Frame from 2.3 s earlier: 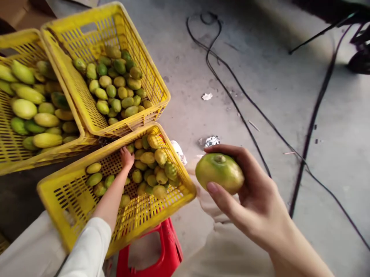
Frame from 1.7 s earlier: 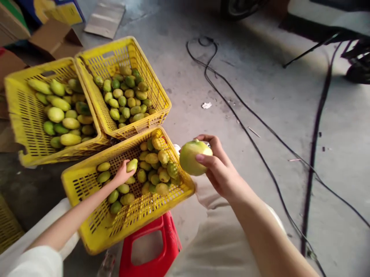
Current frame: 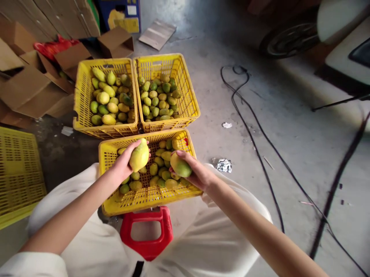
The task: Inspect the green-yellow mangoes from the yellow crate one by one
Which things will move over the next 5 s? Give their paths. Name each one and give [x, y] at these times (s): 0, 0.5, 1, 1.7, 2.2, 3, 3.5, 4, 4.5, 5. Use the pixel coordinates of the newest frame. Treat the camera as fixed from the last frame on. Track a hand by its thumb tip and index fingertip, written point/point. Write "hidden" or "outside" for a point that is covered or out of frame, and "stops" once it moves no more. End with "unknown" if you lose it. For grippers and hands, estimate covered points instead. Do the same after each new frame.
round green mango: [180, 165] [174, 156] [173, 152] [176, 152] [174, 154] [172, 150] [171, 154] [174, 154] [172, 153] [173, 155]
large yellow-green mango: [139, 156] [142, 158] [141, 159] [144, 161] [142, 160] [142, 160] [146, 161] stops
left hand: [141, 140]/[147, 142] [144, 144]/[144, 146] [143, 146]/[147, 147] [145, 149]/[150, 148] [145, 144]/[144, 146] [143, 146]/[146, 145] [150, 149]/[149, 149] [146, 149]/[154, 148] [151, 149]/[151, 149] [149, 148]/[153, 149]
right hand: [174, 150]/[174, 153] [171, 139]/[169, 149] [173, 136]/[173, 143] [172, 142]/[175, 143] [169, 142]/[171, 143] [170, 141]/[174, 142] [166, 140]/[168, 144] [173, 140]/[173, 144] [166, 142]/[170, 144] [172, 145]/[169, 143]

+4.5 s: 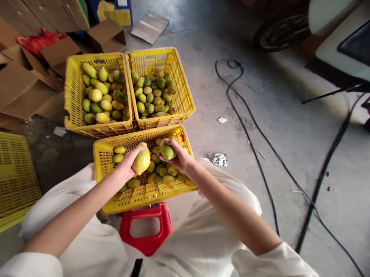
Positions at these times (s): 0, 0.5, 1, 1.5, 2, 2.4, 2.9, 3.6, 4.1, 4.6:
right hand: [161, 139]/[165, 141] [167, 141]/[164, 140] [162, 140]/[164, 141] [164, 138]/[165, 140] [163, 138]/[164, 139] [165, 136]/[166, 139] [161, 137]/[160, 140] [159, 136]/[160, 139] [166, 128]/[162, 135] [167, 133]/[167, 136]

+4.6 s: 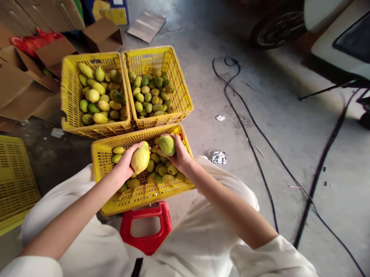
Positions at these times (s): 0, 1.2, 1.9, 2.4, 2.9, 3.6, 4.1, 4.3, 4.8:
round green mango: [166, 145] [165, 148] [166, 149] [163, 148] [163, 151] [158, 152] [160, 149] stops
right hand: [165, 132]/[165, 136] [164, 135]/[162, 136] [165, 140]/[159, 139] [160, 136]/[159, 136] [160, 135]/[155, 137] [157, 140]/[157, 142] [152, 143]/[156, 142] [160, 137]/[159, 140] [159, 139]/[157, 142]

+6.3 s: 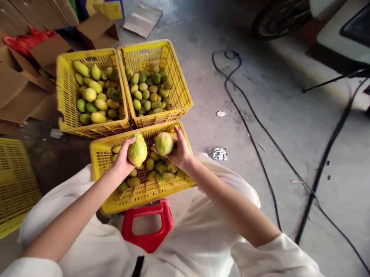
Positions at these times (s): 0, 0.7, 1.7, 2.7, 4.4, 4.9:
left hand: [137, 136]/[138, 134] [136, 139]/[142, 140] [131, 138]/[139, 139] [133, 138]/[141, 138] [136, 139]/[133, 140] [141, 142]/[137, 142]
right hand: [166, 123]/[160, 132] [156, 131]/[155, 139] [165, 129]/[161, 130] [163, 128]/[162, 129] [157, 133]/[158, 135] [158, 131]/[158, 135]

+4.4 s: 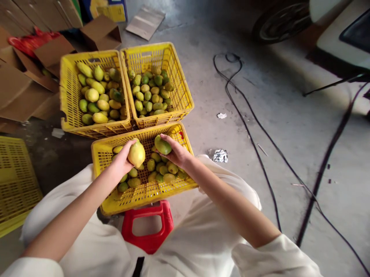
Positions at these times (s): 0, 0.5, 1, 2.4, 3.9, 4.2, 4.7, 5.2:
large yellow-green mango: [136, 154] [138, 154] [137, 154] [143, 153] [140, 156] [144, 154] [139, 155] [139, 154]
left hand: [138, 140]/[135, 140] [143, 143]/[139, 142] [136, 142]/[136, 143] [141, 139]/[143, 141] [142, 145]/[142, 145] [149, 144]/[147, 143] [140, 143]/[140, 145] [141, 143]/[142, 142]
right hand: [159, 134]/[160, 136] [160, 132]/[160, 136] [158, 135]/[160, 137] [164, 126]/[158, 135] [153, 137]/[156, 139] [152, 140]/[156, 138] [149, 143]/[155, 139] [149, 143]/[154, 139]

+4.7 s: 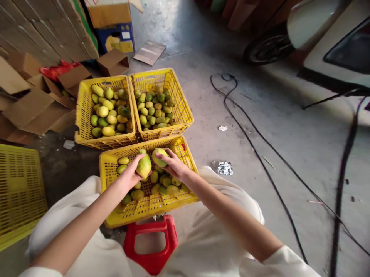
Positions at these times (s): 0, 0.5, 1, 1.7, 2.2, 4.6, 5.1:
left hand: [145, 154]/[144, 155] [146, 154]/[146, 153] [154, 154]/[151, 156] [151, 156]/[149, 158] [153, 155]/[149, 156] [151, 156]/[151, 155] [148, 156]/[148, 157]

